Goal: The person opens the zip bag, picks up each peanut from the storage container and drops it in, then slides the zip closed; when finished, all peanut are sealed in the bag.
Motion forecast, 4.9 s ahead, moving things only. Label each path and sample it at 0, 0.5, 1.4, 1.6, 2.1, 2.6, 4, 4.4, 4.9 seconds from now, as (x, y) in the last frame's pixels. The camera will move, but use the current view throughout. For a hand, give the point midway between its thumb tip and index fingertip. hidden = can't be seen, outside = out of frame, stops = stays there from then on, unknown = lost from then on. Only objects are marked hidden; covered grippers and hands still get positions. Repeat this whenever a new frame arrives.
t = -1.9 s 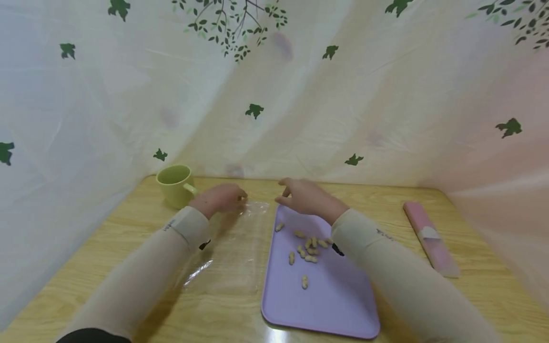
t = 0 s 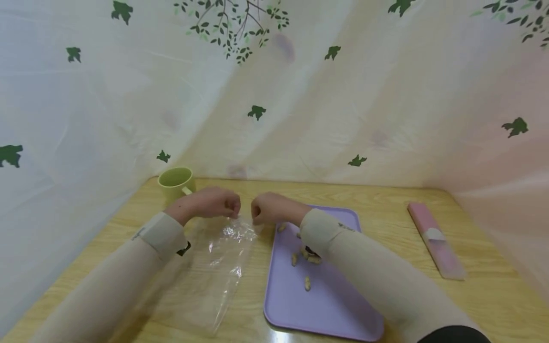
clear plastic zip bag: (210, 269) (223, 267) (229, 276) (228, 276) (229, 277) (235, 278) (226, 275) (224, 259) (224, 255)
left hand: (237, 216) (250, 211) (257, 219) (259, 219) (266, 224) (269, 236) (269, 229) (253, 208) (251, 206)
right hand: (257, 222) (261, 211) (272, 222) (270, 222) (271, 219) (279, 211) (290, 233) stops

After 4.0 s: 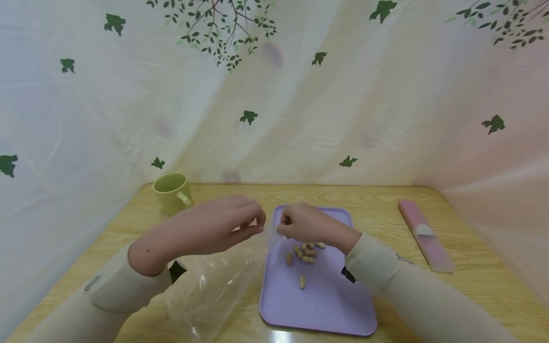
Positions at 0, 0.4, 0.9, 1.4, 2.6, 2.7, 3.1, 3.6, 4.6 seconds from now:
clear plastic zip bag: (220, 274) (218, 259) (218, 256) stops
peanut in shell: (328, 241) (328, 241) (328, 241) (328, 241) (327, 242) (327, 242) (324, 232) (310, 224) (248, 250)
left hand: (260, 228) (245, 208) (243, 206) (247, 214) (250, 217) stops
right hand: (283, 232) (284, 232) (283, 235) (299, 211) (328, 242) (328, 241) (325, 232) (309, 224) (274, 227)

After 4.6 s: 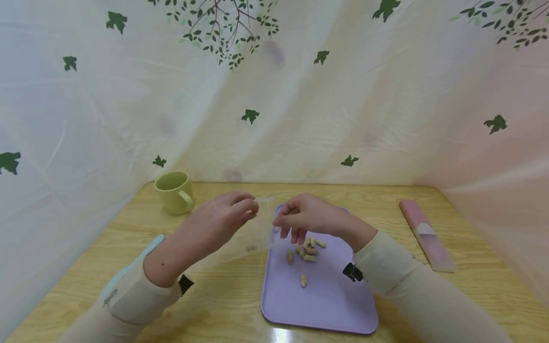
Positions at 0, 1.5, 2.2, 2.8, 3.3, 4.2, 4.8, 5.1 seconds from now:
peanut in shell: hidden (279, 227) (280, 228) (282, 213) (285, 209) (267, 231) hidden hidden
right hand: (276, 226) (286, 225) (284, 227) (284, 216) (287, 207) (266, 227) (282, 205) (296, 198)

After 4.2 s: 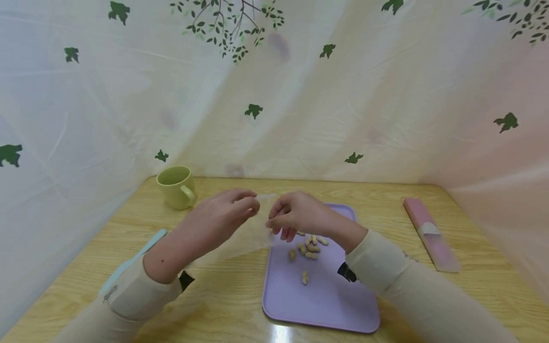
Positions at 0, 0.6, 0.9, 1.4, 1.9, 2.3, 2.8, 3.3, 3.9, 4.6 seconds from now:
peanut in shell: (300, 232) (300, 232) (300, 232) (300, 232) (299, 233) (298, 235) (298, 235) (298, 208) (283, 214) (258, 244)
right hand: (269, 224) (285, 202) (299, 195) (299, 216) (299, 230) (298, 235) (298, 235) (300, 210) (284, 211) (276, 221)

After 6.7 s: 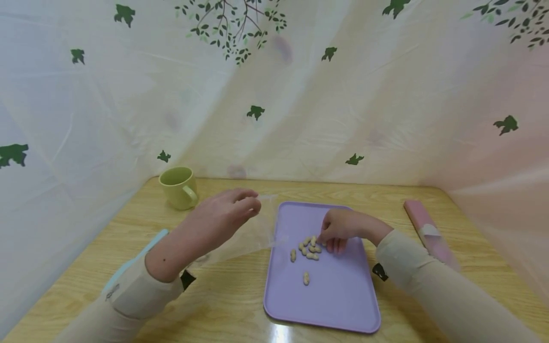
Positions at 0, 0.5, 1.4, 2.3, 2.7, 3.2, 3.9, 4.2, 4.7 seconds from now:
peanut in shell: (323, 243) (321, 228) (294, 219) hidden hidden hidden hidden hidden hidden
right hand: (322, 242) (322, 229) (295, 219) (285, 221) (295, 215) (309, 221) (313, 240) (311, 241) (311, 233)

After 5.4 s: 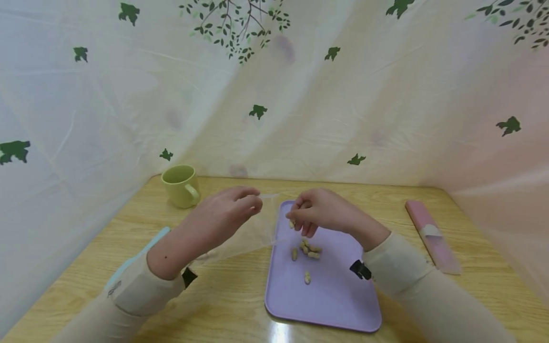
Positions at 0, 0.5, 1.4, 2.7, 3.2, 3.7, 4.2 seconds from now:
peanut in shell: (316, 249) (316, 249) (316, 249) (315, 250) (315, 235) (296, 224) (281, 232)
right hand: (291, 219) (282, 224) (305, 216) (315, 252) (315, 237) (298, 227) (284, 227)

